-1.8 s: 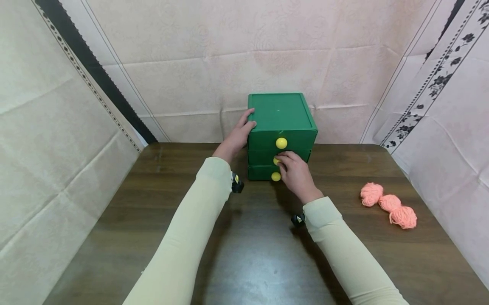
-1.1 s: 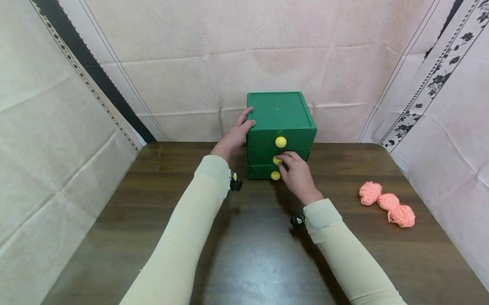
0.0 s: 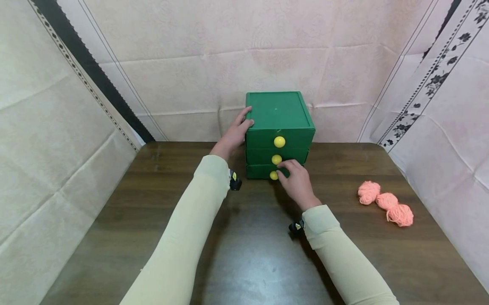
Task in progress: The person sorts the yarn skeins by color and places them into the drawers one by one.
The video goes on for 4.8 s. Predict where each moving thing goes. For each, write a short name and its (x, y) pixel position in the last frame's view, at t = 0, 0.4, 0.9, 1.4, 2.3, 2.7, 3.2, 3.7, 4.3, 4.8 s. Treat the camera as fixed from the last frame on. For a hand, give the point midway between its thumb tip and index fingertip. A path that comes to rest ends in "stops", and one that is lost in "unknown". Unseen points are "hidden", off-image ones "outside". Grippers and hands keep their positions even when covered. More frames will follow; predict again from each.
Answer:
green bottom drawer with yellow knob: (274, 170) (274, 170) (275, 171) (275, 171) (275, 175) (275, 177) (275, 179) stops
right hand: (276, 169) (273, 172) (270, 175) (270, 175) (270, 182) (270, 185) (270, 188) (271, 192) stops

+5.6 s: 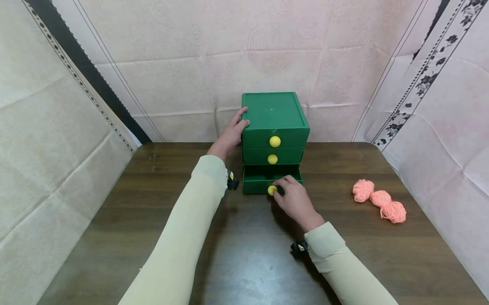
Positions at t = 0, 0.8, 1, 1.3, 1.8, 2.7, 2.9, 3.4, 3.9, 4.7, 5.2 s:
small coral yarn skein: (363, 191) (363, 191) (363, 191) (363, 191) (363, 191) (363, 191) (363, 191) (363, 191) (363, 191) (362, 189) (354, 186)
right hand: (272, 189) (282, 184) (287, 182) (295, 181) (312, 175) (333, 175) (336, 175) (345, 177) (353, 181) (352, 187) (347, 184)

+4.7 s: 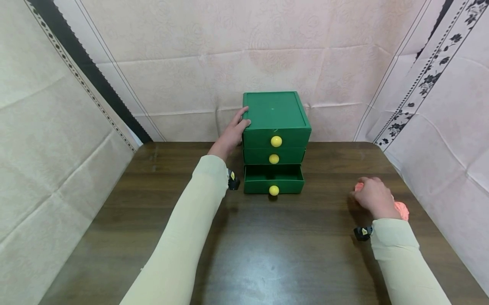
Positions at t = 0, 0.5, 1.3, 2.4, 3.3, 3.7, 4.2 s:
small coral yarn skein: (364, 190) (356, 187) (352, 187) (343, 180) (330, 174) (323, 172) (314, 169)
right hand: (354, 187) (349, 184) (347, 186) (339, 180) (326, 175) (320, 173) (311, 171)

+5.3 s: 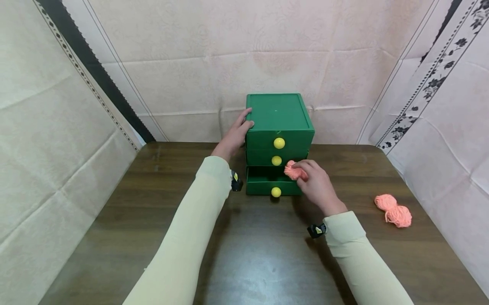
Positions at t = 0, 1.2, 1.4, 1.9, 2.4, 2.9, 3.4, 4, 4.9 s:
small coral yarn skein: (296, 172) (287, 180) stops
right hand: (294, 173) (289, 176) (290, 176) (293, 176) (299, 175) (306, 175) (317, 175) (329, 176) (349, 181)

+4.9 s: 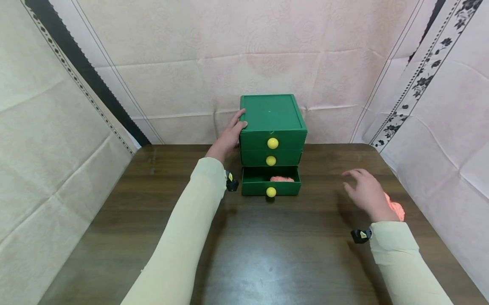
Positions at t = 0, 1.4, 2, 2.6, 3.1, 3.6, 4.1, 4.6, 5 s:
large two-lobed coral yarn skein: (390, 208) hidden (383, 203) (383, 203) (380, 204) (379, 201) (375, 199) (367, 195) (359, 191)
right hand: (343, 180) (364, 188) (372, 193) (377, 200) (375, 200) (373, 197) (369, 195) (360, 192) (350, 189)

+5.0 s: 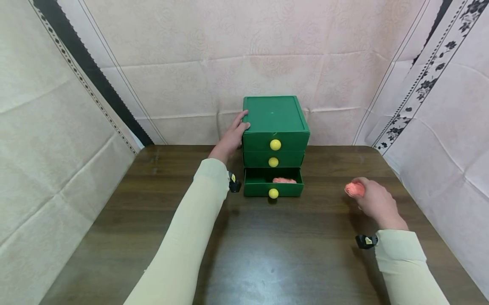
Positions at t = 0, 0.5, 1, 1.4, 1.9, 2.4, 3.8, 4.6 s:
large two-lobed coral yarn skein: (361, 193) (354, 190) (345, 187) (340, 186) (333, 184) (326, 182) (302, 177) (288, 176)
right hand: (353, 191) (346, 188) (337, 184) (333, 184) (325, 183) (318, 181) (294, 176) (282, 174)

